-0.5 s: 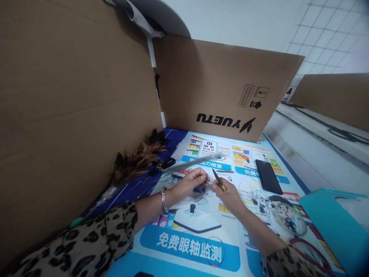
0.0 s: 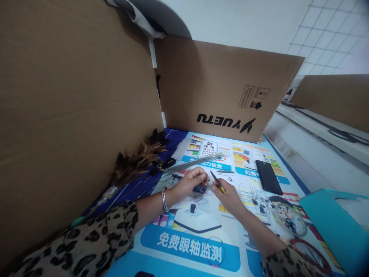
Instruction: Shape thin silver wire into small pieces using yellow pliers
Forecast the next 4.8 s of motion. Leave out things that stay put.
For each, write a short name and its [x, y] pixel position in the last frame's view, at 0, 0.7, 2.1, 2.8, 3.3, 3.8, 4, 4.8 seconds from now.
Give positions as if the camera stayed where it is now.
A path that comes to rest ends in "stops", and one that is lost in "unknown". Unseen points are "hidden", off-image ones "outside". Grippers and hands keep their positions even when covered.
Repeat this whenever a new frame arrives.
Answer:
thin silver wire piece: [210, 182] [206, 175] [202, 177] stops

